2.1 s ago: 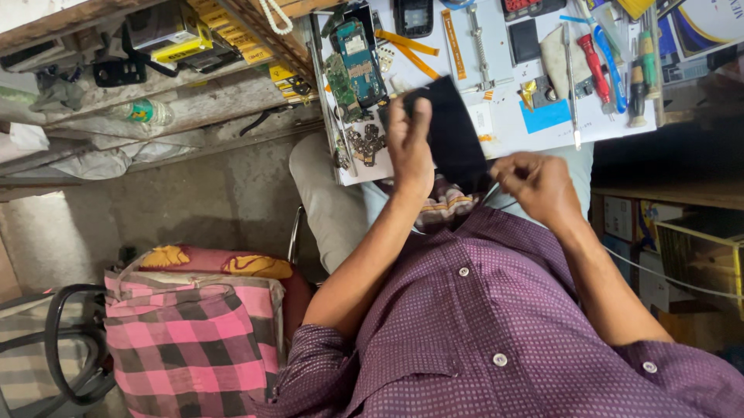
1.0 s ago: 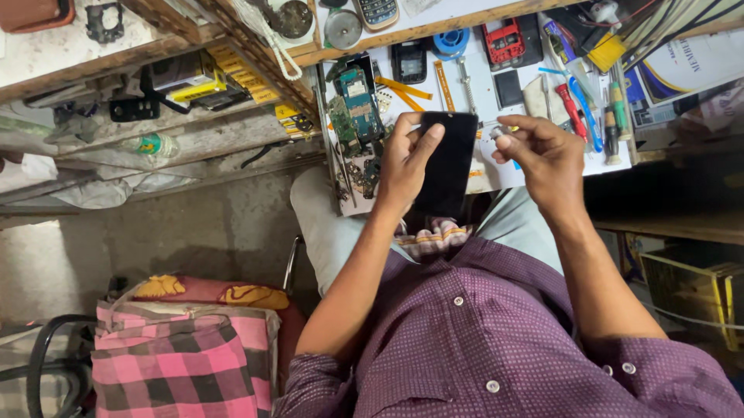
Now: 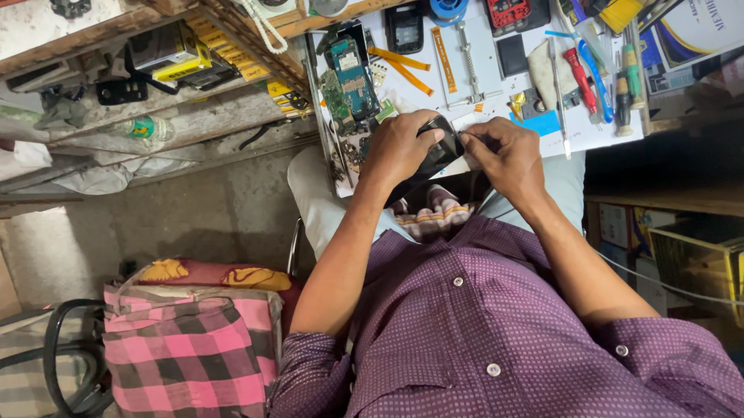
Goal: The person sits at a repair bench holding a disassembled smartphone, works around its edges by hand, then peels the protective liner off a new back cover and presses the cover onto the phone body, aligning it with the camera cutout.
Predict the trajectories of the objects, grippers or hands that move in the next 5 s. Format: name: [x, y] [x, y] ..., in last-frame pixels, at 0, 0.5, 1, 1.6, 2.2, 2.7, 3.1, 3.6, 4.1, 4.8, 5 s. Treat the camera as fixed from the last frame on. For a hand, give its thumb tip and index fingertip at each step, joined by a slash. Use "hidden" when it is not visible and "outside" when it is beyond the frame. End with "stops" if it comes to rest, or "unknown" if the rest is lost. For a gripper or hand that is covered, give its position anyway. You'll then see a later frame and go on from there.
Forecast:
left hand: [441, 133]/[436, 117] [441, 132]/[435, 116] [440, 131]/[434, 118] [439, 129]/[433, 113] [439, 131]/[434, 119] [439, 130]/[433, 121] [438, 129]/[432, 120] [437, 129]/[433, 120] [437, 128]/[431, 121] [431, 124]/[428, 119] [428, 123]/[426, 117]
right hand: [466, 138]/[469, 136] [465, 137]/[469, 133] [462, 137]/[465, 132] [464, 135]/[467, 132] [463, 134]/[466, 130] [463, 137]/[466, 132] [466, 144]/[468, 140] [468, 148]/[469, 146] [469, 151]/[467, 152] [471, 143]/[469, 146] [470, 141]/[468, 143]

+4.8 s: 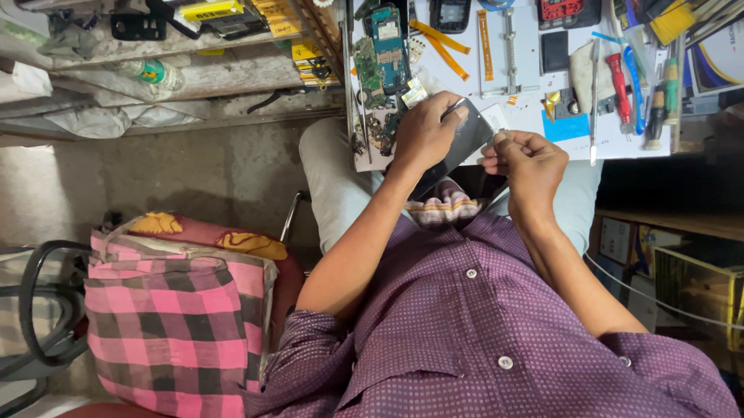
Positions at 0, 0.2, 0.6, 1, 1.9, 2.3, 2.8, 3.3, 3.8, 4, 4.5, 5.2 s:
small thin metal pry blade: [494, 140] [493, 139] [495, 141] [512, 130] [494, 126] [496, 125] [502, 129] [497, 128] [497, 129] [497, 132] [499, 139] [500, 144]
left hand: [463, 109]/[458, 104] [461, 108]/[458, 102] [460, 106]/[455, 97] [472, 115]/[468, 104] [475, 116]/[469, 106] [476, 116]/[470, 105] [477, 118]/[472, 107] [477, 119]/[474, 110] [476, 118]/[472, 109] [476, 118]/[472, 109] [473, 117]/[468, 111] [474, 119]/[467, 114]
right hand: [501, 134]/[498, 137] [500, 132]/[497, 134] [503, 134]/[500, 135] [519, 128]/[519, 124] [497, 124]/[503, 120] [500, 123]/[505, 121] [505, 125]/[507, 122] [500, 125]/[504, 119] [499, 127]/[504, 123] [500, 130]/[505, 126] [504, 138]/[508, 135] [506, 144]/[508, 143]

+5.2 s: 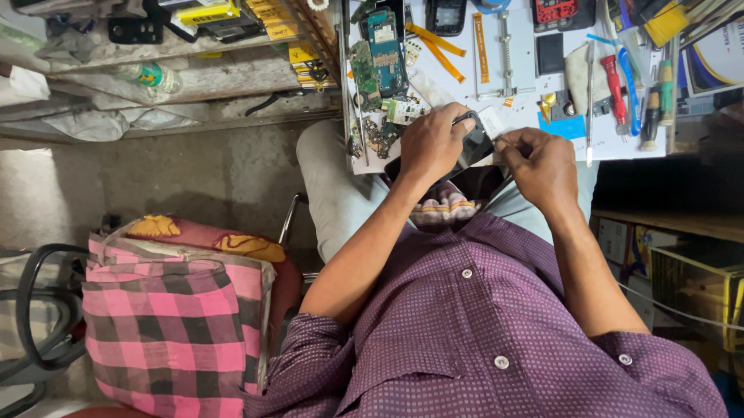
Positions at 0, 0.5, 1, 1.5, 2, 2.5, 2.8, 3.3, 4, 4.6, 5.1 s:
black smartphone: [445, 149] [450, 149] [465, 150] [470, 145] [469, 145] [467, 146] [469, 145] [466, 146] [464, 143] [462, 140] [461, 132]
small thin metal pry blade: [496, 145] [497, 145] [513, 123] [511, 99] [503, 102] [499, 110] [500, 114] [498, 122] [493, 139] [497, 179] [530, 175]
left hand: [470, 121]/[463, 116] [469, 116]/[463, 111] [469, 107]/[465, 103] [471, 103]/[471, 93] [462, 103]/[464, 96] [457, 105]/[459, 98] [460, 105]/[461, 99] [457, 105]/[461, 103] [450, 102]/[457, 100] [441, 99]/[450, 96] [435, 97]/[444, 94]
right hand: [502, 145]/[504, 145] [505, 139]/[503, 141] [521, 118]/[515, 119] [514, 94]/[511, 95] [507, 95]/[505, 95] [501, 103]/[502, 104] [503, 107]/[503, 108] [503, 116]/[502, 116] [497, 134]/[496, 136] [503, 179]/[503, 177] [534, 175]/[540, 168]

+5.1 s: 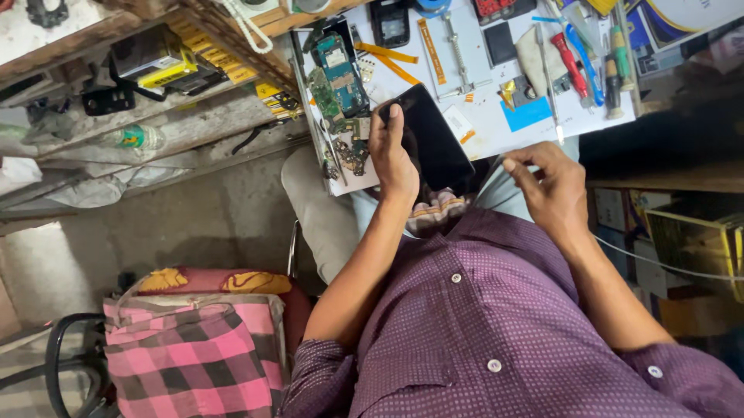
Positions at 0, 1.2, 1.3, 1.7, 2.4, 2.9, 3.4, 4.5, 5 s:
black smartphone: [427, 138] [356, 133] [365, 133] [331, 149] [368, 161] [364, 157] [364, 163] [397, 151] [400, 149]
small thin metal pry blade: [503, 166] [493, 118] [495, 114] [477, 112] [493, 118] stops
left hand: [393, 110]/[403, 105] [300, 109]/[306, 93] [312, 113]/[315, 95] [275, 133]/[283, 120] [318, 130]/[321, 117] [316, 134]/[321, 120] [323, 135]/[324, 116] [350, 126]/[352, 111] [354, 123]/[357, 107]
right hand: [506, 165]/[511, 157] [499, 112]/[508, 105] [502, 110]/[510, 102] [477, 108]/[483, 105] [250, 49]/[249, 34] [221, 10]/outside [247, 56]/[252, 50] [538, 142]/[534, 134] [475, 253]/[464, 243]

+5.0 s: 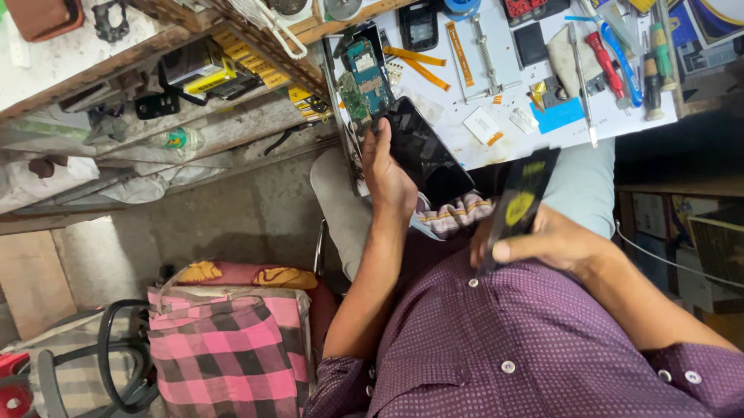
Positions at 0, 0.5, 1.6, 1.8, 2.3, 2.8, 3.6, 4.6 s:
black smartphone: [425, 151] [443, 158] [452, 165] [451, 164] [450, 166] [448, 168] [445, 170] [447, 158]
black and yellow MEIBO screen protector: [518, 209] [582, 93] [558, 86] [557, 86] [543, 101] [534, 115] [533, 120] [547, 109]
left hand: [381, 125]/[385, 110] [410, 123]/[416, 116] [429, 128]/[433, 119] [429, 128]/[433, 120] [430, 130]/[435, 121] [430, 129]/[433, 121] [424, 131]/[429, 124] [439, 129]/[429, 111]
right hand: [499, 255]/[489, 245] [504, 144]/[510, 132] [485, 122]/[488, 122] [485, 122]/[488, 124] [479, 130]/[489, 127] [478, 136]/[489, 129] [477, 153]/[488, 141] [485, 153]/[491, 154]

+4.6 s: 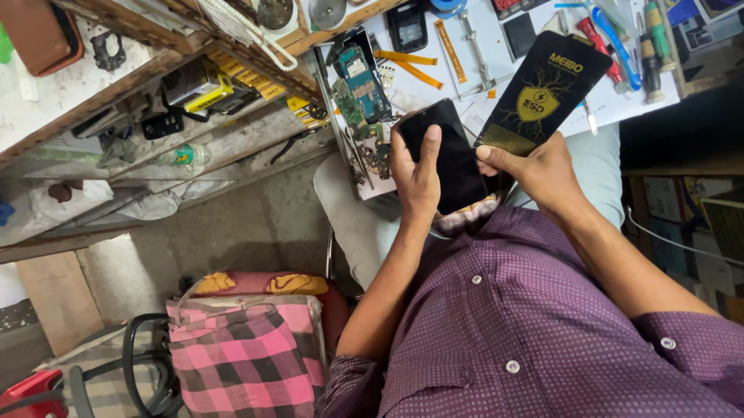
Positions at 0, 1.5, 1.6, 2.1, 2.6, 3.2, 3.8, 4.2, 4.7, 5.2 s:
black smartphone: [443, 157] [446, 158] [447, 159] [479, 191] [459, 170] [458, 166] [457, 165] [457, 167] [456, 168] [462, 172]
black and yellow MEIBO screen protector: [539, 101] [523, 96] [523, 97] [571, 67] [575, 81] [537, 96] [549, 87] [551, 87] [548, 95] [541, 97]
left hand: [432, 129]/[421, 112] [436, 128]/[419, 108] [436, 132]/[421, 110] [483, 162]/[473, 136] [446, 137]/[438, 118] [443, 134]/[431, 121] [442, 135]/[432, 123] [441, 137]/[431, 124] [442, 138]/[432, 125] [452, 142]/[442, 126]
right hand: [481, 150]/[487, 150] [477, 148]/[489, 172] [478, 146]/[490, 172] [509, 114]/[512, 139] [515, 136]/[510, 137] [491, 141]/[491, 143] [495, 137]/[494, 138] [498, 135]/[494, 140] [493, 140]/[492, 142] [489, 145]/[494, 151]

